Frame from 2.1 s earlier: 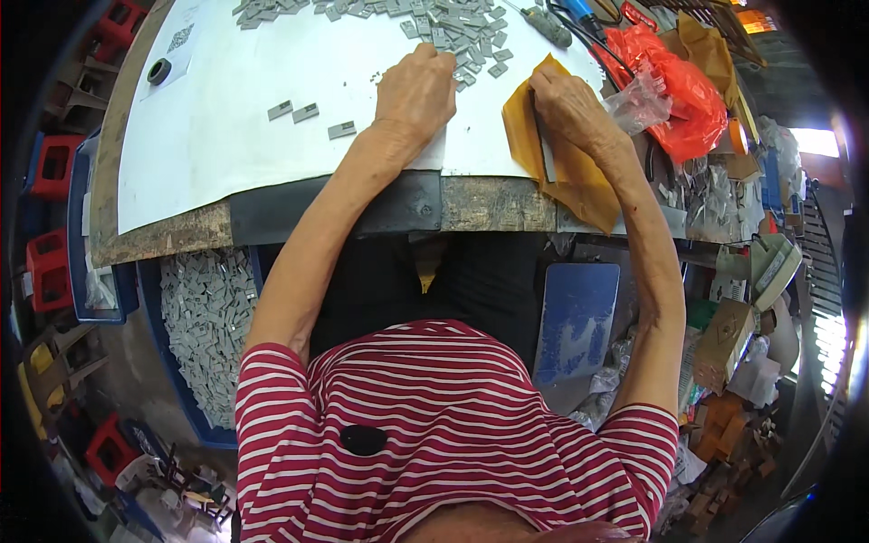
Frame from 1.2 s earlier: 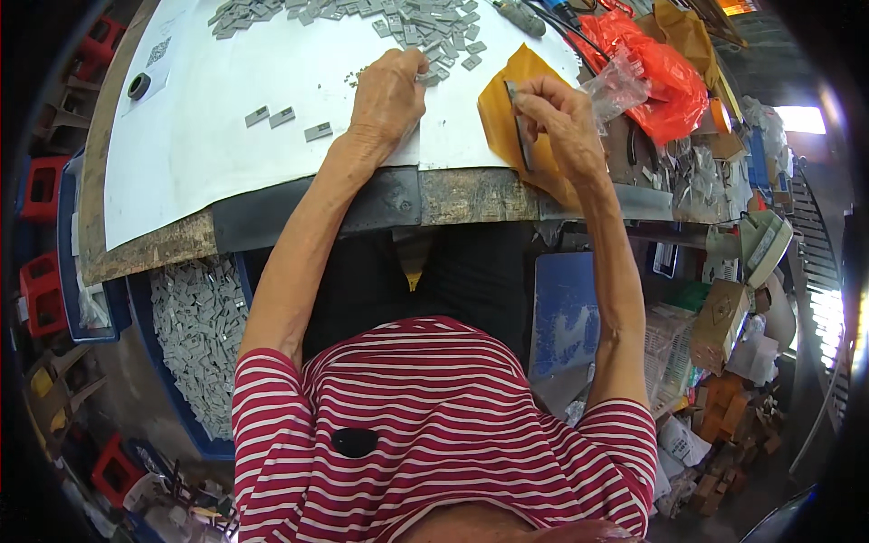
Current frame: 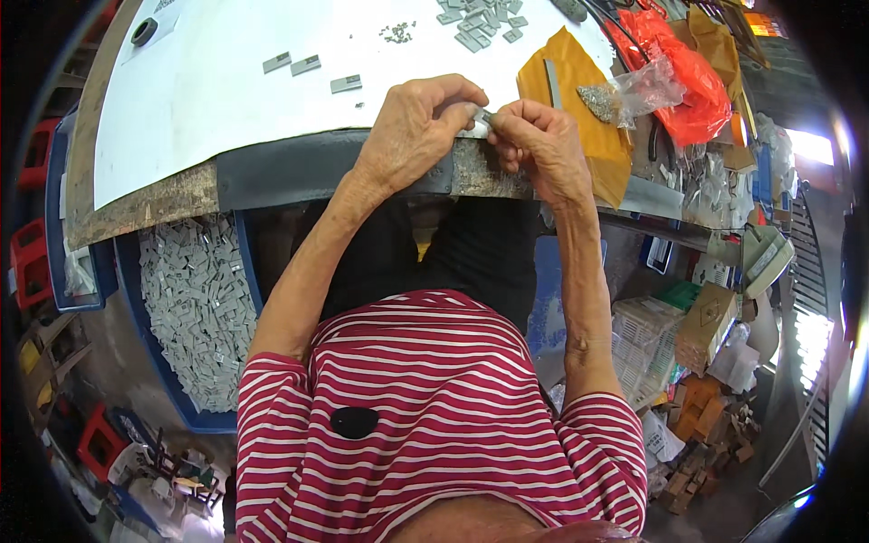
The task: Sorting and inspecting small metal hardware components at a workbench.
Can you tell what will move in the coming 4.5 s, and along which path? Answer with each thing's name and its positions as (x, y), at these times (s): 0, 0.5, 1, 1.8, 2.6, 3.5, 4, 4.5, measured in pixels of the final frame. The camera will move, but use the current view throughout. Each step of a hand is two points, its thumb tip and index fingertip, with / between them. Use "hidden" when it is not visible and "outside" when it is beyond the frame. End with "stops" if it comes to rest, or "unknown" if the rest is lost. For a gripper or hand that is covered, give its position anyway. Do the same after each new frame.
small grey rectangular piece: (482, 117) (481, 120) (489, 119) (325, 32) (309, 28) stops
left hand: (471, 106)/(481, 100) (472, 107)/(483, 106) (473, 111)/(483, 107) (326, 32)/(325, 22) (466, 14)/(456, 9) (458, 13)/(457, 10) (458, 13)/(455, 8) (462, 21)/(461, 16)
right hand: (498, 117)/(494, 125) (496, 114)/(491, 116) (499, 112)/(495, 113) (494, 101)/(481, 102) (563, 125)/(551, 121) (554, 61)/(552, 54) stops

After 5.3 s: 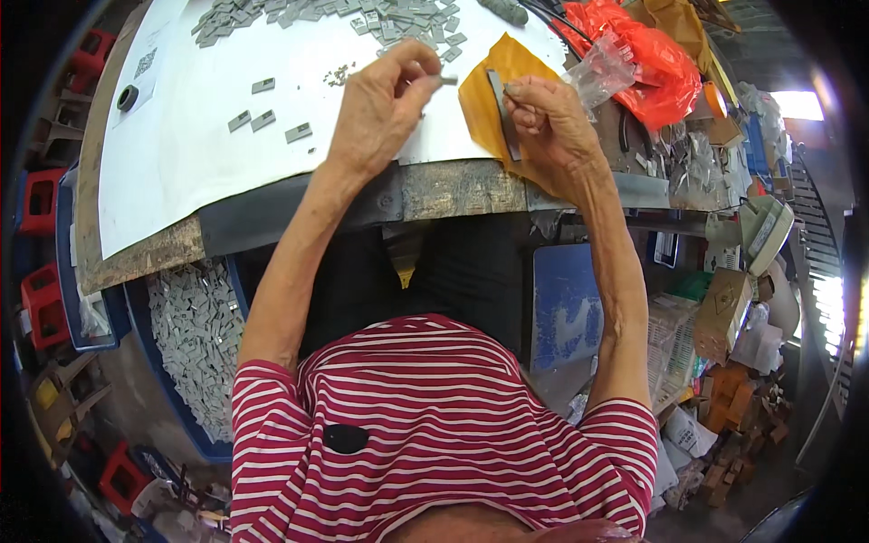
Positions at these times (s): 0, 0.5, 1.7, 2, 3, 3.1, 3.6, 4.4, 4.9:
small grey rectangular piece: (445, 80) (443, 144) (445, 160) (446, 163) (437, 156) (436, 154) (442, 144) (438, 143) (421, 143)
left hand: (437, 80)/(435, 79) (437, 150)/(439, 136) (434, 149)/(442, 145) (436, 154)/(444, 149) (432, 146)/(441, 137) (431, 142)/(440, 133) (429, 151)/(434, 140) (427, 151)/(430, 138) (413, 148)/(415, 132)
right hand: (516, 89)/(516, 95) (464, 141)/(458, 151) (456, 159)/(460, 149) (457, 160)/(459, 150) (447, 147)/(449, 147) (444, 144)/(442, 146) (462, 124)/(446, 130) (461, 133)/(444, 129) (441, 136)/(431, 132)

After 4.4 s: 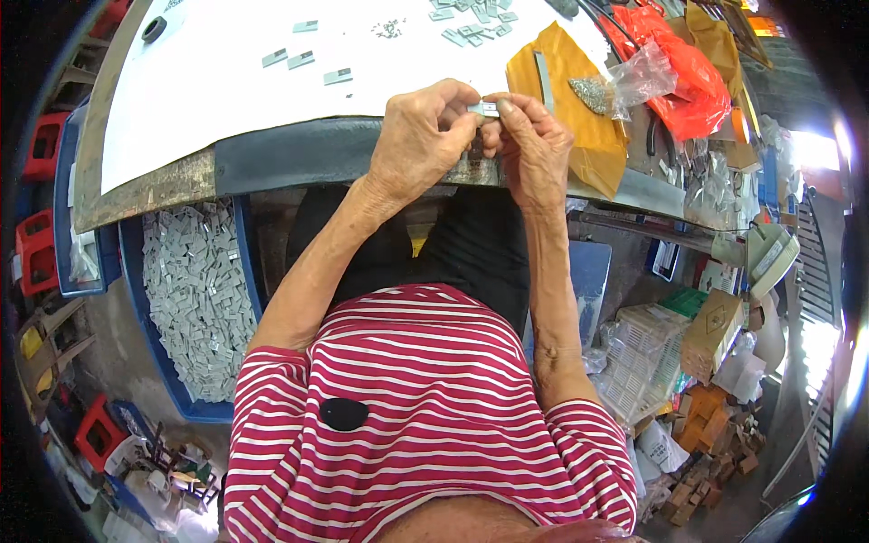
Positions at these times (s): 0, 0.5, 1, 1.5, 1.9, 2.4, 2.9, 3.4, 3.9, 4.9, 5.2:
small grey rectangular piece: (483, 109) (466, 106) (433, 90) (324, 4) (305, 9) stops
left hand: (470, 116)/(473, 104) (456, 110)/(461, 95) (422, 97)/(424, 78) (319, 11)/(316, 3) (297, 16)/(296, 10) (284, 15)/(290, 6) (305, 13)/(315, 0) (332, 30)/(339, 17) (392, 42)/(404, 28) (446, 43)/(445, 36) (447, 46)/(443, 41)
right hand: (506, 104)/(488, 98) (485, 104)/(474, 98) (455, 82)/(442, 82) (482, 106)/(464, 100) (560, 84)/(552, 82) (543, 50)/(543, 46) (543, 49)/(539, 46) (546, 51)/(541, 50) (545, 56)/(539, 47) (549, 54)/(548, 50) (550, 52)/(550, 46)

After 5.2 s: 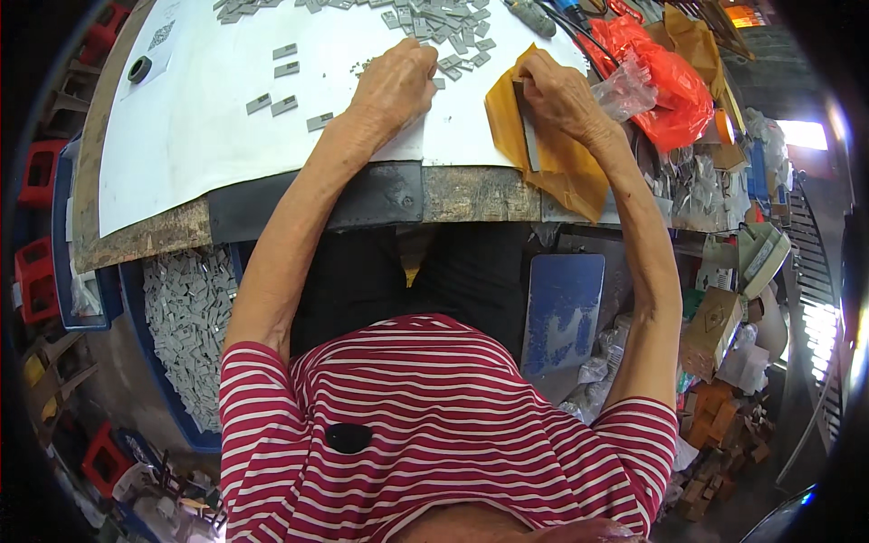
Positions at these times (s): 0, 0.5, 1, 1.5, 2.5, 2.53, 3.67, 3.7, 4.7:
small grey rectangular piece: (437, 83) (434, 90) (447, 126) (443, 141) (438, 153) (438, 156) (453, 184) (452, 185) (442, 182)
left hand: (427, 80)/(423, 75) (422, 86)/(419, 78) (440, 126)/(434, 116) (442, 144)/(443, 133) (436, 145)/(442, 128) (437, 146)/(441, 130) (447, 169)/(447, 156) (447, 170)/(448, 157) (437, 170)/(443, 161)
right hand: (530, 77)/(530, 71) (549, 97)/(541, 99) (519, 138)/(516, 133) (479, 145)/(473, 134) (480, 150)/(474, 146) (481, 151)/(475, 147) (472, 174)/(470, 163) (471, 174)/(470, 163) (468, 171)/(461, 168)

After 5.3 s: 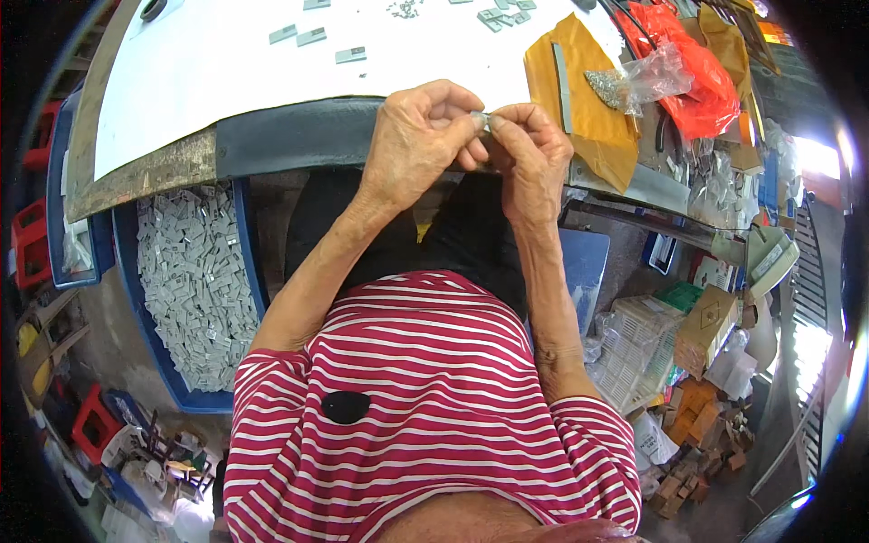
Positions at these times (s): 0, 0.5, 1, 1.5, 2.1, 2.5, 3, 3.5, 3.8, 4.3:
small grey rectangular piece: (482, 122) (484, 121) (478, 120) (458, 112) (461, 116) (461, 108) stops
left hand: (477, 119)/(480, 110) (476, 124)/(478, 112) (472, 128)/(475, 109) (458, 120)/(460, 99) (459, 128)/(460, 105) (458, 122)/(457, 102) (457, 121)/(455, 102) stops
right hand: (498, 119)/(495, 120) (506, 122)/(497, 115) (495, 120)/(490, 116) (475, 111)/(474, 109) (479, 114)/(478, 112) (476, 109)/(473, 98) (473, 108)/(468, 97) (473, 106)/(467, 92) stops

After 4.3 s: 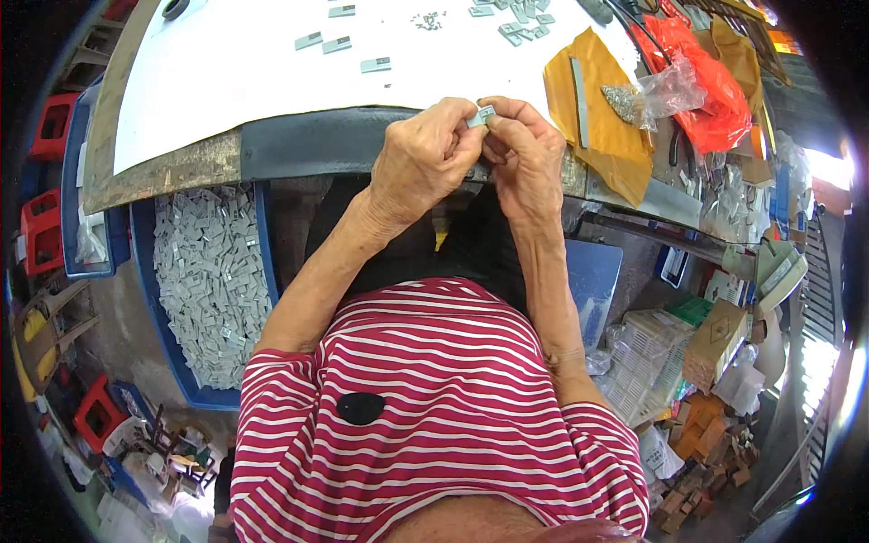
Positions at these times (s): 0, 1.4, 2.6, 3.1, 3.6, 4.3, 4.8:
small grey rectangular piece: (481, 115) (299, 19) (297, 30) (297, 31) (312, 24) stops
left hand: (480, 133)/(473, 114) (298, 26)/(295, 24) (288, 37)/(286, 31) stops
right hand: (492, 119)/(486, 104) (506, 125)/(491, 108) (575, 59)/(574, 54) (576, 66)/(575, 58) (579, 64)/(575, 58) (587, 62)/(583, 61) (606, 72)/(598, 75)

